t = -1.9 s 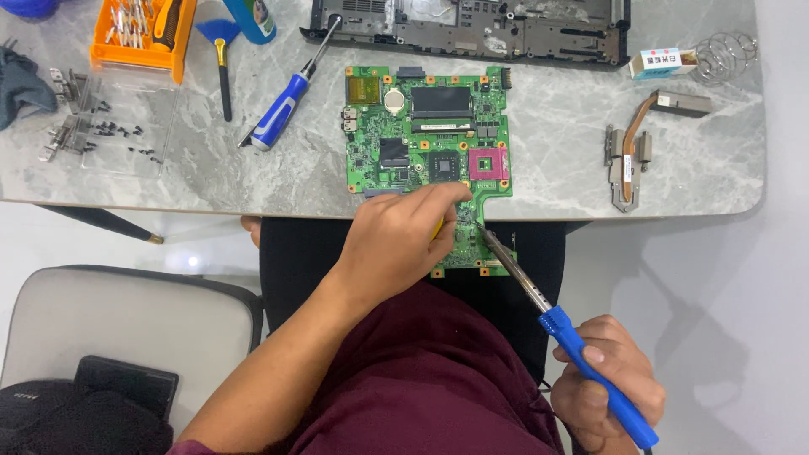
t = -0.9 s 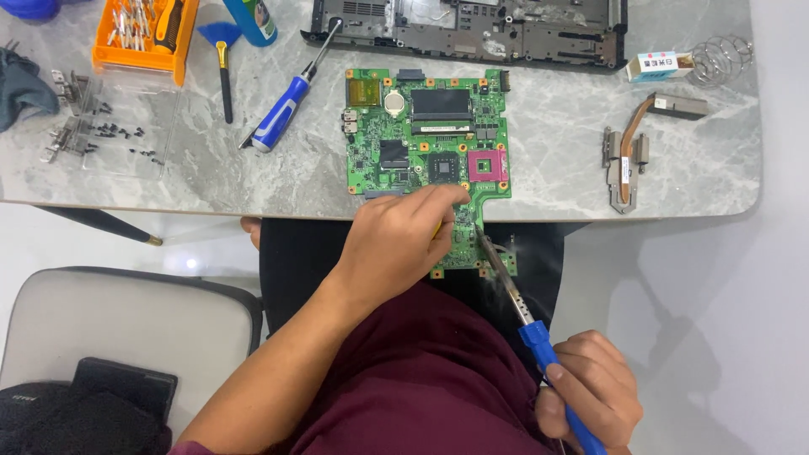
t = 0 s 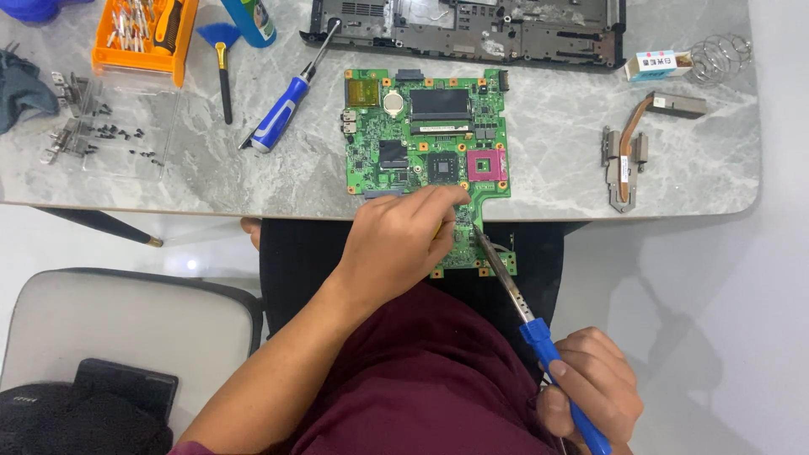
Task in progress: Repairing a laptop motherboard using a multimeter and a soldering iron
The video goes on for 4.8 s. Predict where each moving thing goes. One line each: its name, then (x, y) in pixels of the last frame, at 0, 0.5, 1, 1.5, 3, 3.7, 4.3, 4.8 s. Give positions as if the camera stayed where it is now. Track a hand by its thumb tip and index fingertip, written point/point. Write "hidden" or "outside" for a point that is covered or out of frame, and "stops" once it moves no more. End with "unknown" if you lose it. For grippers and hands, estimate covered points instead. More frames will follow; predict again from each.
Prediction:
right hand: (555, 388)/(554, 368) (557, 389)/(557, 365) (572, 383)/(570, 364) (570, 384)/(569, 366) (559, 389)/(558, 367) stops

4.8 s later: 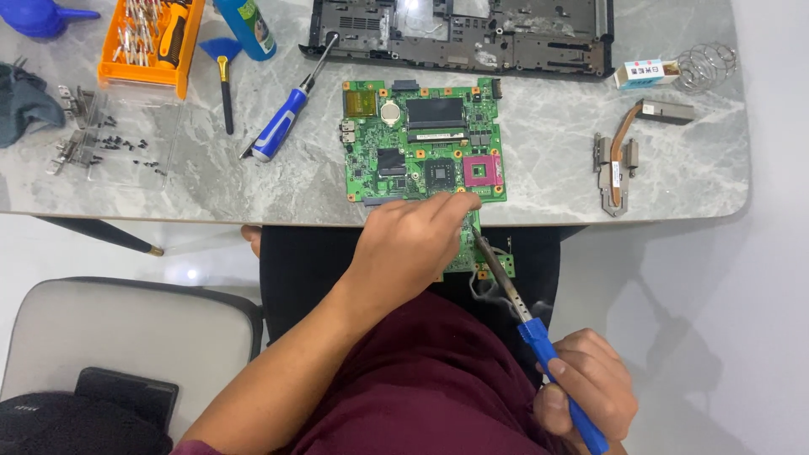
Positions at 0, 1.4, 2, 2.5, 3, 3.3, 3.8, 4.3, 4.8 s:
blue-handled soldering iron: (533, 334) (530, 335) (533, 335) (531, 335) (530, 335) (542, 331) (587, 293) stops
left hand: (438, 219)/(468, 209) (439, 220)/(470, 205) (434, 227)/(472, 203) (430, 223)/(472, 200) (436, 225)/(472, 199) (432, 233)/(470, 200) (433, 244)/(453, 208) (432, 234)/(450, 213) (431, 235)/(452, 213)
right hand: (554, 388)/(555, 368) (545, 386)/(547, 367) (553, 384)/(551, 367) (550, 386)/(548, 366) (551, 382)/(545, 367) (568, 383)/(566, 363) (635, 316)/(619, 315) stops

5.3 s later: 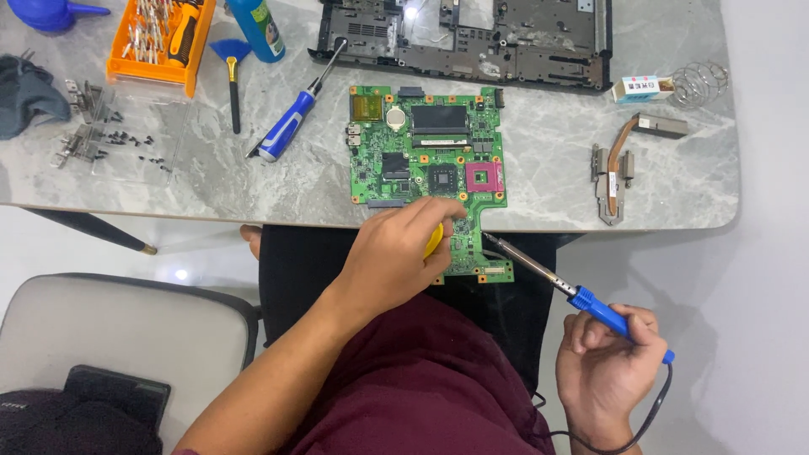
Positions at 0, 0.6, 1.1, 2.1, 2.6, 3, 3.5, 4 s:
left hand: (436, 237)/(457, 216) (440, 234)/(459, 213) (442, 231)/(475, 202) (433, 233)/(481, 193) (435, 233)/(483, 193) (437, 241)/(481, 192) (440, 240)/(471, 195) (441, 237)/(468, 197)

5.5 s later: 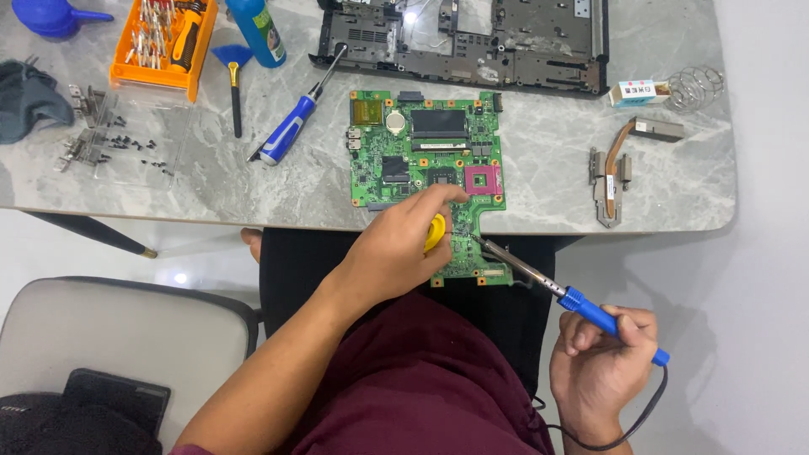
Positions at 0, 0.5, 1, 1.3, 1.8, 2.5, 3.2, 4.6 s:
left hand: (442, 242)/(465, 203) (440, 242)/(464, 205) (442, 243)/(465, 206) (441, 243)/(464, 206) (443, 242)/(465, 205) (444, 242)/(465, 205) (444, 239)/(464, 205) (435, 243)/(482, 194)
right hand: (622, 321)/(610, 325) (620, 331)/(611, 324) (611, 341)/(604, 330) stops

